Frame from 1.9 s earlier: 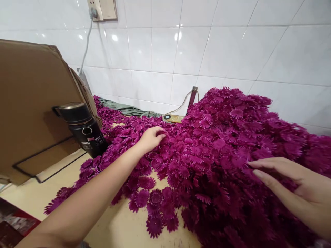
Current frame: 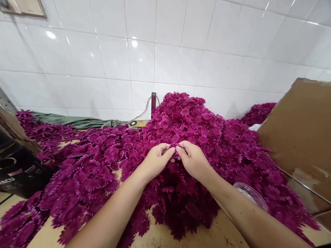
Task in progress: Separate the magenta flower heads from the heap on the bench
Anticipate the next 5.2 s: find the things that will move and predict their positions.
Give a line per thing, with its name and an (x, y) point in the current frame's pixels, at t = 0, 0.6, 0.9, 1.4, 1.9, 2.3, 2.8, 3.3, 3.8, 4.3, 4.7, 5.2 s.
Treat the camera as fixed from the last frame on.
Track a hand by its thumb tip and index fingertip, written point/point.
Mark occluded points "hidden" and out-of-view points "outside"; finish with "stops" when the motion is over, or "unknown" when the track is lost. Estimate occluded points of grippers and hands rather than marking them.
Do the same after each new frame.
small stack of magenta flower heads: hidden hidden hidden hidden (186, 153) (171, 143) (172, 140) (164, 138) (168, 139) (165, 139) (165, 137) (163, 137)
magenta flower head: (174, 149) (197, 159) (250, 191) (246, 174) hidden hidden hidden hidden hidden hidden hidden hidden
left hand: (177, 148)/(174, 154) (196, 158)/(190, 168) (201, 167)/(203, 172) (200, 170)/(203, 169) (195, 151)/(193, 160) (177, 142)/(175, 149) (174, 140)/(175, 149) (167, 140)/(167, 142) (171, 140)/(171, 147) (170, 139)/(169, 143) (168, 135)/(165, 146) (169, 138)/(164, 145)
right hand: (176, 148)/(176, 153) (197, 163)/(199, 161) (249, 186)/(247, 187) (245, 173)/(242, 175) (187, 141)/(189, 151) (178, 146)/(175, 138) (176, 137)/(177, 141) (180, 126)/(179, 118) (174, 139)/(171, 140) (196, 117)/(191, 114) (165, 139)/(168, 141) (175, 126)/(176, 129)

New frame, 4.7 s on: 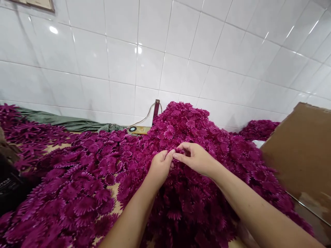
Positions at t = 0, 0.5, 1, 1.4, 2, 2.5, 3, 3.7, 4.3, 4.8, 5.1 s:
small stack of magenta flower heads: (174, 152) (171, 151) (170, 153) (174, 155) (170, 153) (183, 158) (178, 154) (178, 152) (171, 153) (176, 155) (176, 155)
left hand: (178, 150)/(173, 162) (177, 153)/(172, 160) (178, 152)/(176, 155) (176, 155)/(172, 163) (177, 154)/(173, 161) (191, 162)/(190, 154) (183, 154)/(182, 146) (184, 155)/(181, 146) (179, 155)/(176, 149) (178, 155)/(175, 164) (180, 153)/(176, 161)
right hand: (174, 154)/(176, 156) (183, 139)/(184, 143) (189, 135)/(186, 128) (190, 137)/(190, 140) (196, 138)/(203, 143) (182, 142)/(179, 150) (196, 138)/(196, 133) (184, 145)/(194, 155) (198, 139)/(204, 137) (175, 160)/(173, 153) (177, 153)/(172, 154)

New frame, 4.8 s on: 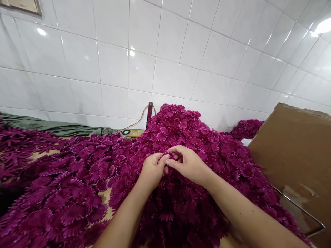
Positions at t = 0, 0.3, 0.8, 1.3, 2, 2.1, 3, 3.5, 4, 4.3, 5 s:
small stack of magenta flower heads: (168, 156) (168, 156) (165, 157) (168, 155) (162, 156) (177, 168) (169, 153) (168, 157) (170, 157) (170, 159) (171, 155)
left hand: (170, 156)/(167, 166) (171, 154)/(168, 162) (171, 157)/(167, 163) (171, 155)/(166, 163) (172, 158)/(164, 164) (180, 167)/(171, 173) (175, 158)/(174, 146) (172, 160)/(172, 153) (179, 159)/(175, 164) (179, 159)/(174, 162) (173, 154)/(167, 165)
right hand: (167, 161)/(166, 154) (169, 154)/(164, 156) (184, 144)/(181, 138) (172, 154)/(170, 157) (178, 130)/(178, 135) (188, 125)/(187, 129) (169, 144)/(182, 155) (181, 148)/(180, 140) (173, 157)/(170, 158) (183, 141)/(179, 145) (175, 155)/(177, 159)

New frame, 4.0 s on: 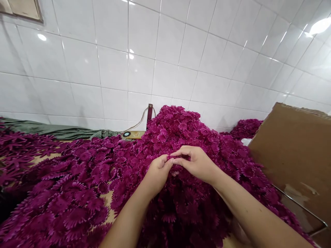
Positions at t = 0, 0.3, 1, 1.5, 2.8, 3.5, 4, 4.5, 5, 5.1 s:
small stack of magenta flower heads: (171, 158) (171, 160) (172, 156) (170, 161) (175, 165) (175, 164) (177, 160) (167, 153) (160, 190) (164, 190)
left hand: (179, 160)/(176, 165) (179, 160)/(174, 163) (173, 156)/(168, 167) (174, 161)/(172, 166) (183, 165)/(176, 171) (180, 160)/(173, 169) (183, 161)/(178, 165) (177, 154)/(167, 163) (171, 189)/(161, 200) (175, 190)/(164, 204)
right hand: (174, 158)/(170, 159) (183, 142)/(179, 146) (175, 156)/(177, 160) (202, 129)/(205, 131) (194, 142)/(193, 145) (174, 170)/(177, 165) (184, 161)/(176, 158) (179, 147)/(173, 149) (195, 165)/(188, 157) (181, 184)/(177, 180)

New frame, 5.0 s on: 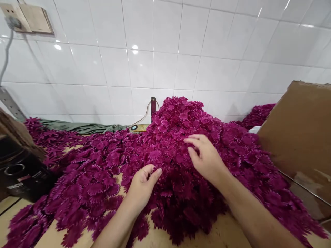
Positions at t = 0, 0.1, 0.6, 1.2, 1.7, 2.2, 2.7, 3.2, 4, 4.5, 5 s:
small stack of magenta flower heads: (155, 170) (158, 170) (163, 191) (146, 190) (150, 194) (140, 205) (142, 196) (138, 209) (145, 200) (138, 202) (145, 197)
magenta flower head: hidden hidden hidden hidden hidden hidden hidden hidden hidden (166, 178) (151, 191)
left hand: (163, 169)/(156, 179) (166, 170)/(159, 182) (175, 187)/(168, 197) (153, 188)/(149, 199) (153, 187)/(146, 206) (147, 199)/(143, 210) (143, 188)/(139, 207) (145, 203)/(140, 217) (149, 198)/(139, 217) (140, 199)/(141, 210) (147, 195)/(149, 202)
right hand: (188, 150)/(183, 144) (173, 166)/(170, 163) (175, 172)/(172, 179) (183, 163)/(178, 157) (153, 200)/(151, 202) (203, 148)/(200, 147) (145, 203)/(144, 206) (198, 154)/(198, 155) (152, 194)/(153, 200) (165, 181)/(168, 175) (151, 195)/(153, 186)

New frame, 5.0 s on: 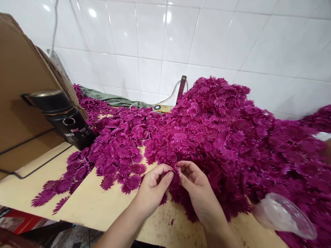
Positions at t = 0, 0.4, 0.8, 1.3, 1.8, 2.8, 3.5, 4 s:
small stack of magenta flower heads: (171, 173) (166, 172) (166, 175) (179, 175) (184, 177) (168, 167) (171, 171) (168, 169)
left hand: (175, 172)/(174, 178) (168, 171)/(169, 177) (170, 173)/(170, 179) (176, 177)/(180, 180) (185, 180)/(190, 184) (168, 168)/(176, 169) (177, 173)/(174, 179) (171, 169)/(173, 169)
right hand: (177, 173)/(178, 165) (184, 169)/(187, 167) (182, 170)/(178, 173) (181, 166)/(186, 181) (182, 168)/(189, 183) (199, 162)/(200, 157) (176, 166)/(174, 171) (194, 162)/(192, 152)

